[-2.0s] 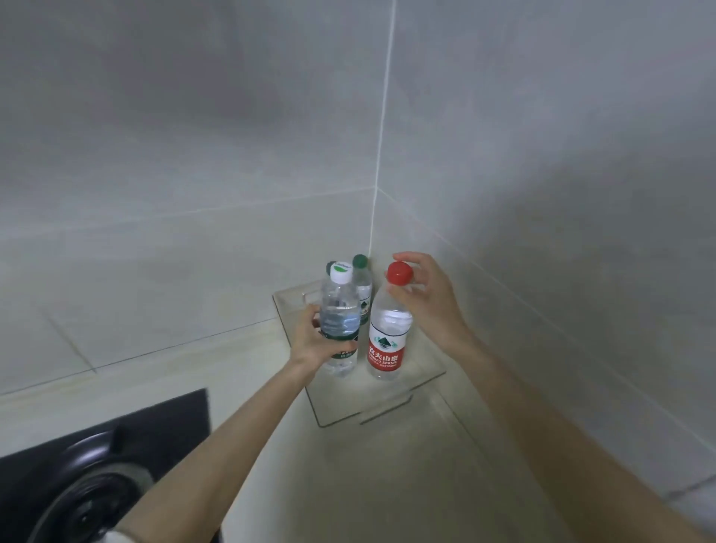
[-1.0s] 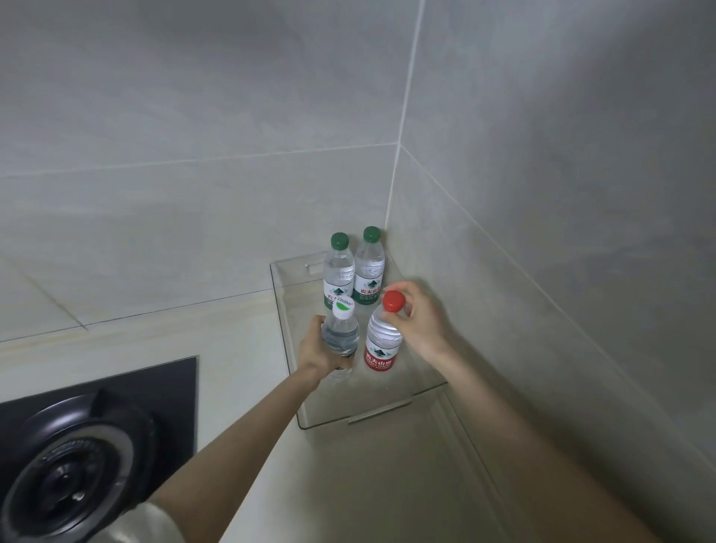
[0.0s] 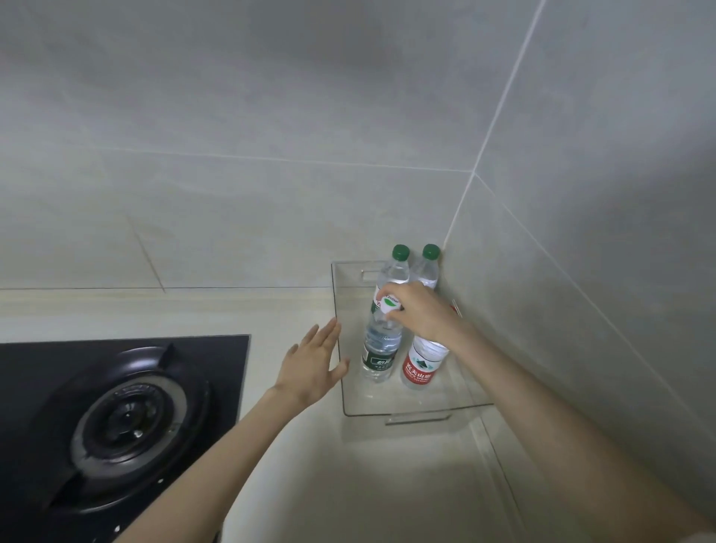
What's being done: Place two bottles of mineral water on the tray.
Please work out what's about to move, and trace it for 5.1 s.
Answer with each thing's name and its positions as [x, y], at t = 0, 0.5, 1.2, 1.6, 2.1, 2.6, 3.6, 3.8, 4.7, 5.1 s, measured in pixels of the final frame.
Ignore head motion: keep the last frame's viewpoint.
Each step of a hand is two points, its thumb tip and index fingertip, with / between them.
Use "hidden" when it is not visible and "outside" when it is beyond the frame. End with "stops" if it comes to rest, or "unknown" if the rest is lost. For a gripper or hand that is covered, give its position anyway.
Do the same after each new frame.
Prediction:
white-capped water bottle: [383, 338] [361, 293] [362, 285] [362, 285] [362, 285] [362, 285] [362, 285] [362, 285] [362, 285] hidden
red-capped water bottle: [425, 355] [425, 355] [425, 355] [425, 355] [432, 335] [424, 310] [429, 308] [429, 308] [429, 308] hidden
left hand: [349, 356]/[337, 319] [347, 354]/[337, 315] [346, 354]/[336, 315] [345, 355]/[336, 317] [346, 355]/[338, 316] [347, 355]/[337, 316] [327, 341]/[324, 309] [295, 358]/[302, 326] unknown
right hand: [388, 312]/[378, 295] [369, 270]/[361, 253] [371, 251]/[366, 226] [429, 318]/[429, 298] [437, 305]/[444, 301] [431, 280]/[437, 271] [419, 325]/[415, 304] [403, 363]/[397, 336] unknown

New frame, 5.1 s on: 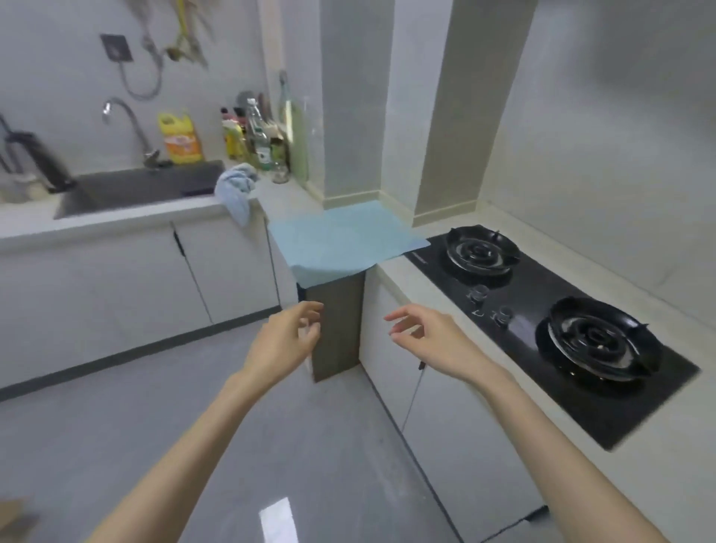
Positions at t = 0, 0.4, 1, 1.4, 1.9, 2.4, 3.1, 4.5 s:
left hand: [317, 322]/[323, 305] [83, 296]/[89, 277] outside outside outside outside outside outside
right hand: [393, 332]/[383, 320] [161, 283]/[156, 274] outside outside outside outside outside outside

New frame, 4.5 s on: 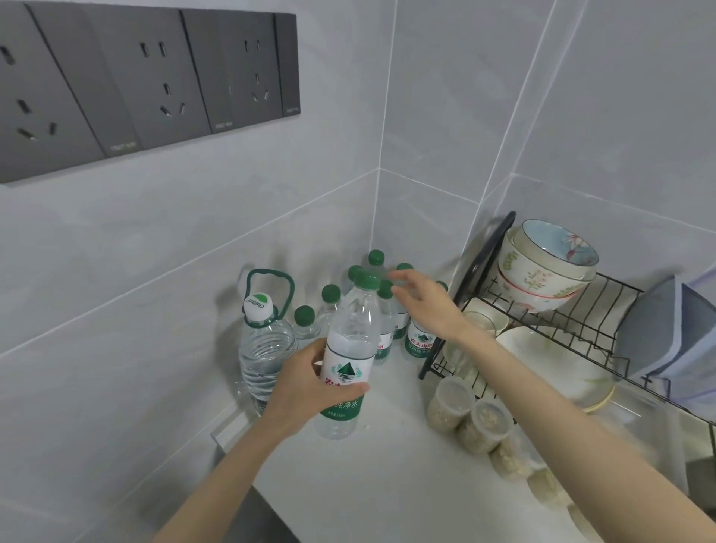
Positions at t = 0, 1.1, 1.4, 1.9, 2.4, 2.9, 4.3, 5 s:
green-capped water bottle: [349, 356] [348, 346] [384, 360] outside hidden hidden hidden hidden
green-capped water bottle: [383, 322] [416, 335] [471, 388] outside hidden hidden hidden hidden
left hand: [364, 394]/[349, 354] [364, 399]/[349, 352] [391, 433]/[382, 377] outside unknown
right hand: [393, 289]/[387, 274] [425, 289]/[444, 268] [502, 333]/[529, 309] unknown

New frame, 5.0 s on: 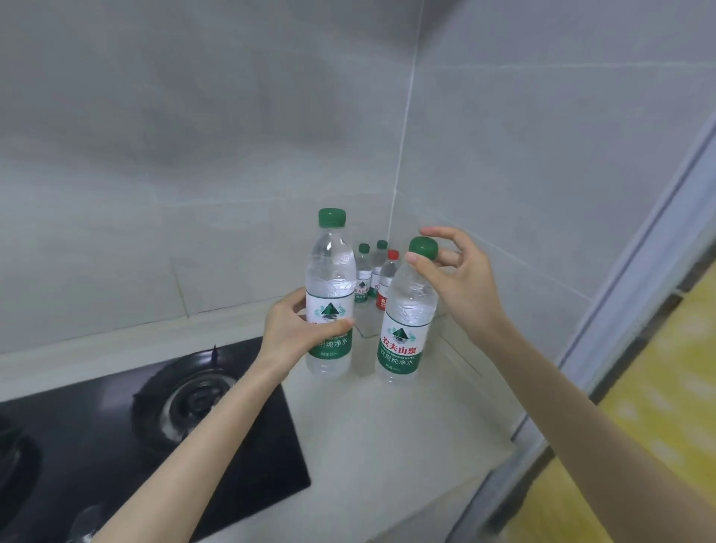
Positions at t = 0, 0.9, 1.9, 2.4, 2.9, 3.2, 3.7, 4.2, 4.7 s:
green-capped water bottle: [330, 293] [364, 291] [363, 318] [367, 308] [365, 305] [368, 290] [368, 292] [370, 283] [370, 283]
green-capped water bottle: [407, 311] [400, 274] [400, 298] [398, 301] [398, 301] [398, 301] [398, 301] [397, 302] [362, 297]
left hand: [351, 326]/[336, 300] [387, 291]/[365, 276] [384, 316]/[364, 302] [359, 315]/[345, 291] [354, 316]/[340, 293] stops
right hand: [407, 255]/[419, 232] [394, 257]/[396, 244] [397, 282]/[398, 272] [368, 279]/[364, 267] [368, 270]/[365, 264] [376, 262]/[367, 255] [378, 261]/[367, 255] [395, 279]/[401, 275] [359, 276]/[360, 273]

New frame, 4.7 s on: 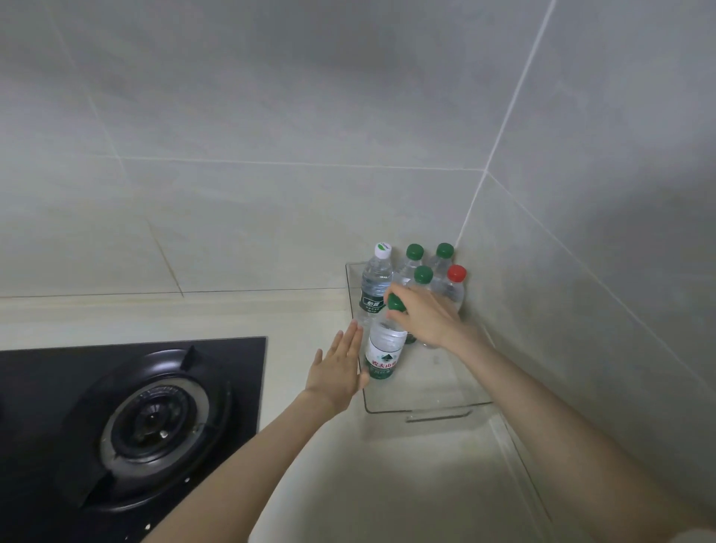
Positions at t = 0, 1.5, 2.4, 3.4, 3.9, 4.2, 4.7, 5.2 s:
green-capped water bottle: [386, 338] [383, 313] [383, 313] hidden hidden hidden hidden hidden
left hand: [365, 365]/[358, 325] [277, 386]/[288, 350] unknown
right hand: [388, 308]/[390, 301] [366, 369]/[357, 341] unknown

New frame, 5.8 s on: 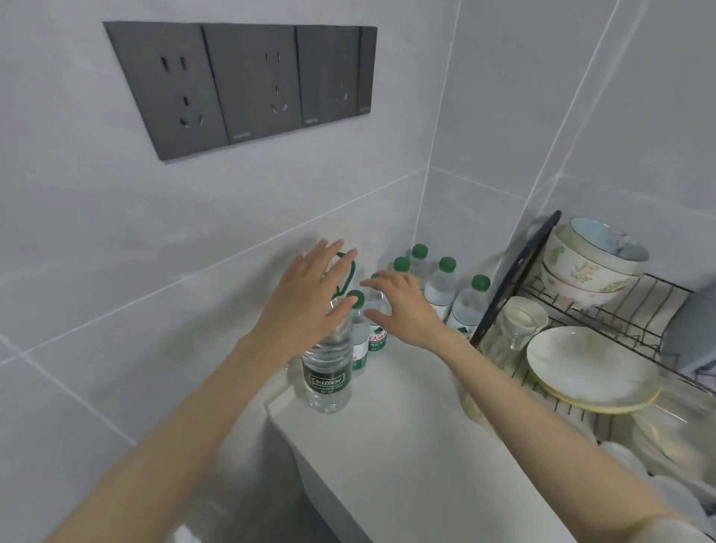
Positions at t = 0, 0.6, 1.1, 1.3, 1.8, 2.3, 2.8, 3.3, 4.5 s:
green-capped water bottle: [357, 335] [357, 333] [369, 337] [388, 349] [423, 392] [419, 393] [427, 397] [417, 395] [488, 383]
green-capped water bottle: [377, 319] [376, 322] [398, 344] [419, 376] [462, 416] [458, 417] [467, 418] [471, 415] [578, 429]
left hand: [355, 293]/[349, 251] [346, 293]/[351, 256] [345, 293]/[351, 254] [341, 298]/[347, 257] [394, 349]/[409, 311] [409, 420]/[411, 369] [436, 424]/[428, 383] [423, 435]/[414, 387] [482, 435]/[482, 383]
right hand: [366, 311]/[363, 282] [346, 307]/[361, 298] [369, 313]/[389, 307] [390, 324]/[413, 319] [428, 367]/[451, 357] [423, 374]/[437, 348] [452, 391]/[463, 366] [449, 439]/[489, 405] [533, 449]/[588, 441]

